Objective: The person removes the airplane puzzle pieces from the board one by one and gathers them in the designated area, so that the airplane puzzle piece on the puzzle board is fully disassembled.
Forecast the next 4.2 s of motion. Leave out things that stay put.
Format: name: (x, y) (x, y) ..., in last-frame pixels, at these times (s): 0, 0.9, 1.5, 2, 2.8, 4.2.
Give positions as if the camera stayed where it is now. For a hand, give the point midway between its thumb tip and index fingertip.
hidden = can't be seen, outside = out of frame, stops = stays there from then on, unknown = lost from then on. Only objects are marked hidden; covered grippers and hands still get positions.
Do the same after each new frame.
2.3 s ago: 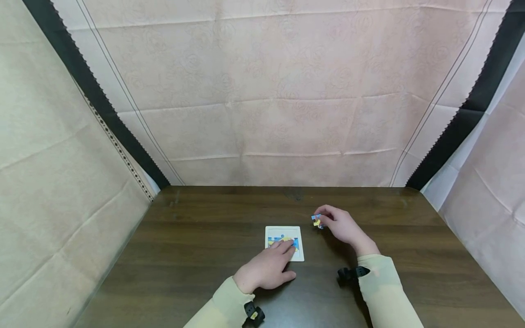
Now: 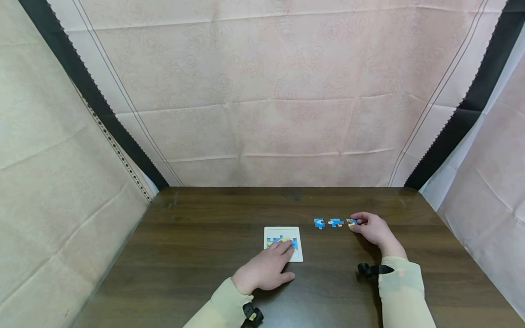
right hand: (350, 223) (350, 222) (350, 220) (308, 223) (292, 238) (274, 240)

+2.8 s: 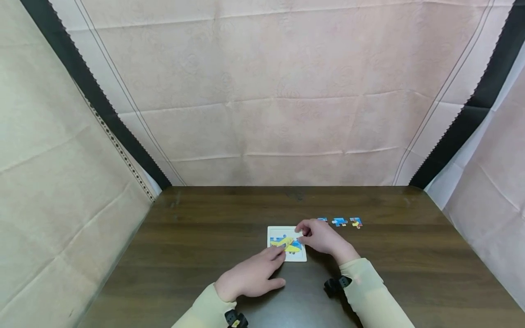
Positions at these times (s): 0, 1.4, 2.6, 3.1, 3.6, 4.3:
right hand: (295, 238) (277, 240) stops

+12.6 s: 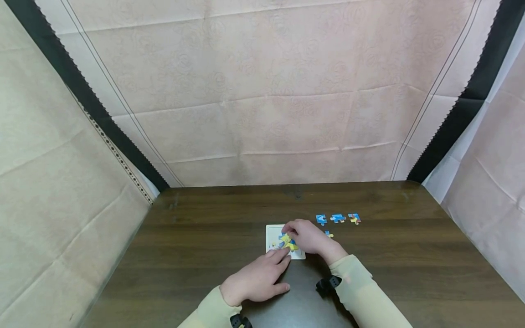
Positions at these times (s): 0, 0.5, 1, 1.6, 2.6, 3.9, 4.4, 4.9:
mostly yellow center puzzle piece: (285, 240) (285, 239) (285, 239) (285, 239) (289, 234) (342, 234) stops
right hand: (284, 236) (284, 235) (283, 234) (283, 233) (287, 228) (342, 228) (342, 230) (342, 237)

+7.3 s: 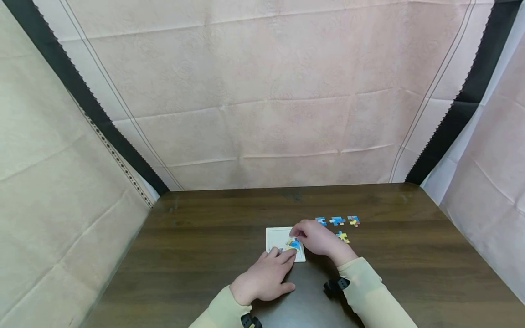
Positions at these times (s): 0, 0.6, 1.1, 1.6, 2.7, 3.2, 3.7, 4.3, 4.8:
blue edge puzzle piece with yellow tabs: (294, 242) (294, 243) (293, 242) (293, 242) (345, 233) (359, 236) stops
right hand: (292, 239) (293, 241) (292, 240) (292, 239) (343, 228) (359, 233) (358, 235) (359, 236) (331, 229)

